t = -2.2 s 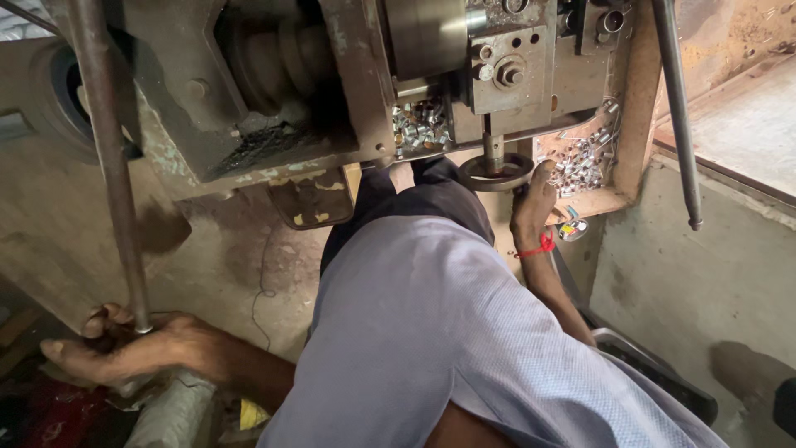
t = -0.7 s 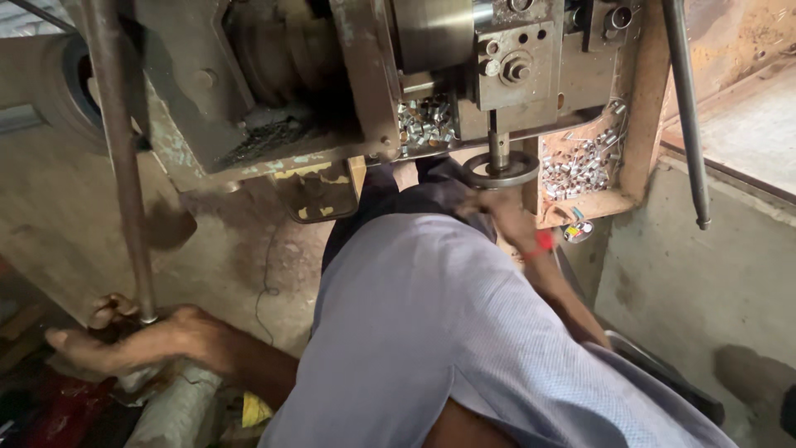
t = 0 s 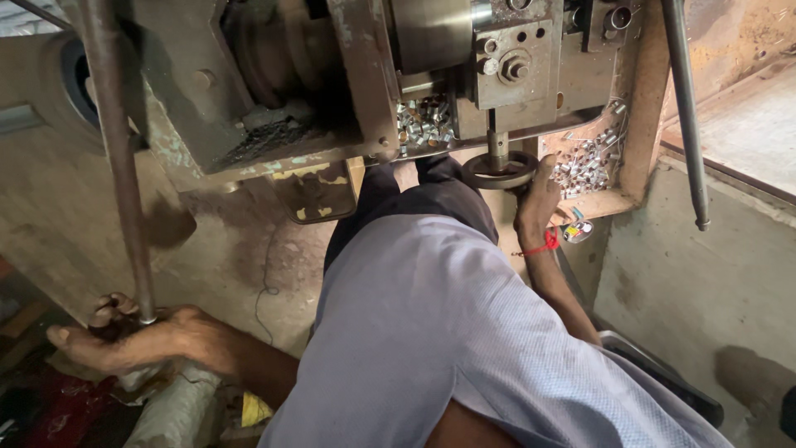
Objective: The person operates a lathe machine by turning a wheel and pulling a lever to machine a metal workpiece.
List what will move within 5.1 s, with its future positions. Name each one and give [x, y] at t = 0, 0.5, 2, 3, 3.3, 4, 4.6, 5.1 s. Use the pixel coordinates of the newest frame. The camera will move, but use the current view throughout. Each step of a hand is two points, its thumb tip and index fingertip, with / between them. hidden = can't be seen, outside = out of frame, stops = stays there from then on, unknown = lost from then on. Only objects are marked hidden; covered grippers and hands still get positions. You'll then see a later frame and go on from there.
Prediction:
left hand: [77, 353]/[52, 330] [71, 346]/[58, 320] [80, 348]/[55, 332] [163, 330]/[77, 332] [158, 333]/[92, 334] [73, 346]/[49, 327] [74, 348]/[55, 323] [68, 345]/[51, 321]
right hand: [554, 158]/[517, 174] [492, 178]/[494, 171] [538, 165]/[510, 184] [522, 168]/[513, 166] [483, 191]/[480, 192] [468, 190]/[471, 183] [559, 155]/[523, 171] [507, 174]/[498, 181]

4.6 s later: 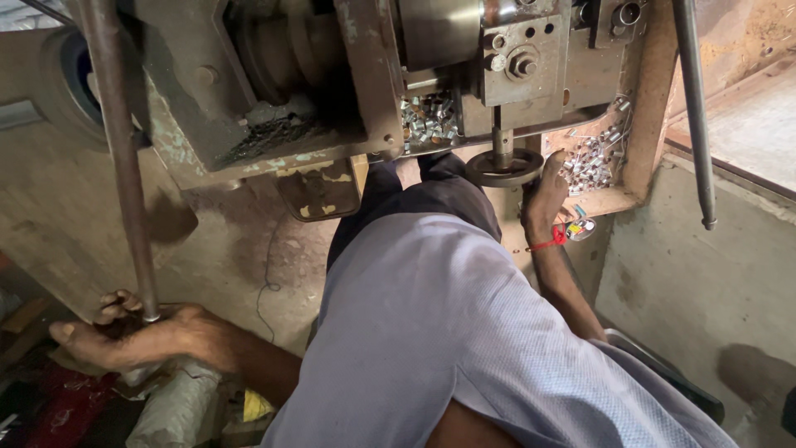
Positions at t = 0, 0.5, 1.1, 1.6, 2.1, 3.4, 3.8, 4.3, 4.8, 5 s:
right hand: [563, 152]/[526, 168] [510, 171]/[501, 178] [488, 188]/[478, 189] [478, 182]/[475, 190] [565, 157]/[523, 169] [497, 189]/[482, 201] [506, 170]/[491, 183] [566, 158]/[528, 165] [493, 173]/[490, 167] [519, 193]/[503, 201]

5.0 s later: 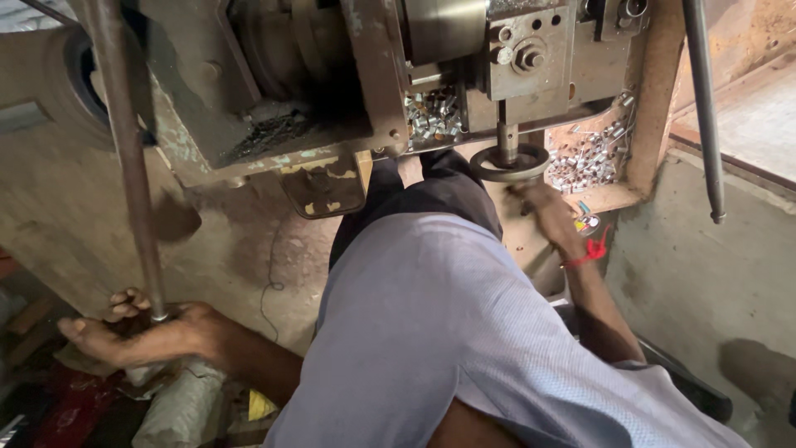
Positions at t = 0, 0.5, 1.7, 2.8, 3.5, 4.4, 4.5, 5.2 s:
right hand: [526, 188]/[510, 196] [471, 182]/[474, 174] [553, 156]/[540, 160] [512, 184]/[499, 192] [571, 147]/[530, 147] [524, 185]/[512, 190] [477, 190]/[481, 199] [498, 163]/[496, 152]

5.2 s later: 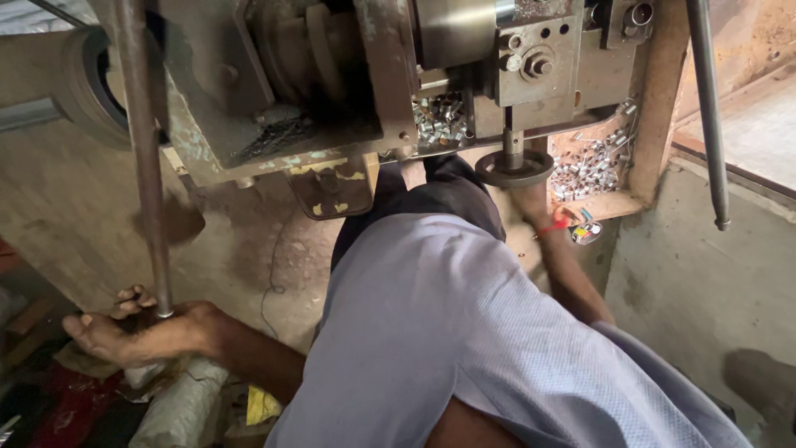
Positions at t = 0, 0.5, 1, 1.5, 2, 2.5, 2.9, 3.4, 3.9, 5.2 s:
left hand: [93, 327]/[68, 314] [101, 329]/[73, 312] [99, 329]/[73, 310] [95, 325]/[71, 310] [193, 300]/[100, 313] [186, 312]/[107, 317] [100, 330]/[74, 319] [100, 325]/[72, 314] [153, 305]/[111, 311] [94, 325]/[69, 313]
right hand: [503, 171]/[501, 160] [577, 157]/[535, 154] [522, 176]/[515, 175] [485, 196]/[483, 204] [515, 187]/[501, 202] [561, 165]/[528, 161] [581, 157]/[546, 178] [504, 176]/[501, 169] [508, 173]/[500, 169] [565, 158]/[542, 166]

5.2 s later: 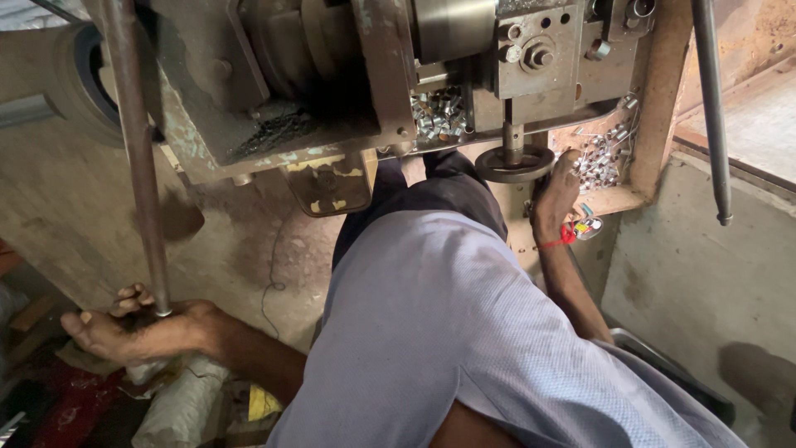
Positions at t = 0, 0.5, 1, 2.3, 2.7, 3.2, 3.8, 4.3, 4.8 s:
left hand: [88, 324]/[63, 312] [89, 320]/[64, 308] [171, 305]/[89, 309] [93, 317]/[65, 305] [92, 322]/[64, 308] [85, 323]/[62, 309] [92, 322]/[65, 308] [89, 320]/[63, 311] [190, 302]/[93, 310]
right hand: [565, 154]/[541, 163] [520, 172]/[515, 183] [477, 182]/[480, 183] [523, 165]/[510, 174] [535, 182]/[523, 190] [481, 182]/[476, 186] [562, 162]/[530, 157] [567, 151]/[549, 159] [534, 171]/[524, 171]

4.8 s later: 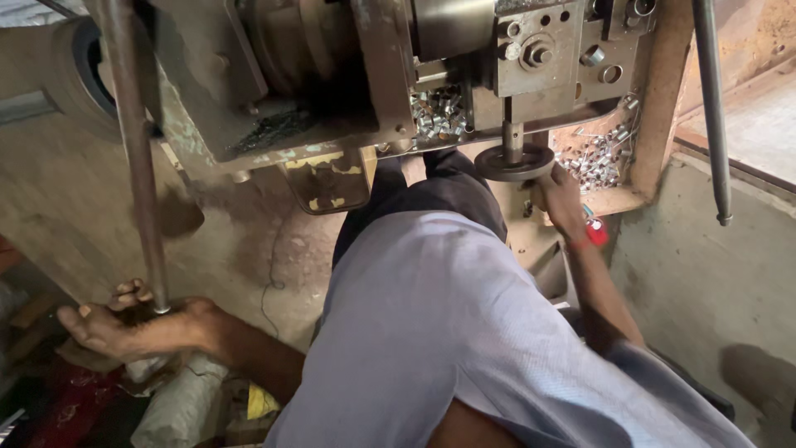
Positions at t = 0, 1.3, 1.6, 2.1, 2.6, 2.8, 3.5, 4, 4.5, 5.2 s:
left hand: [188, 303]/[91, 311] [94, 316]/[64, 307] [89, 319]/[63, 308] [86, 324]/[63, 307] [136, 302]/[95, 305] [87, 317]/[62, 304] [89, 318]/[65, 305] [93, 321]/[66, 306] [89, 320]/[64, 305] [84, 324]/[62, 311]
right hand: [532, 173]/[522, 173] [567, 156]/[531, 153] [573, 155]/[533, 162] [518, 170]/[511, 173] [506, 173]/[501, 167] [500, 189]/[488, 198] [571, 157]/[528, 156] [513, 177]/[512, 174] [476, 193]/[479, 209] [495, 171]/[488, 165]

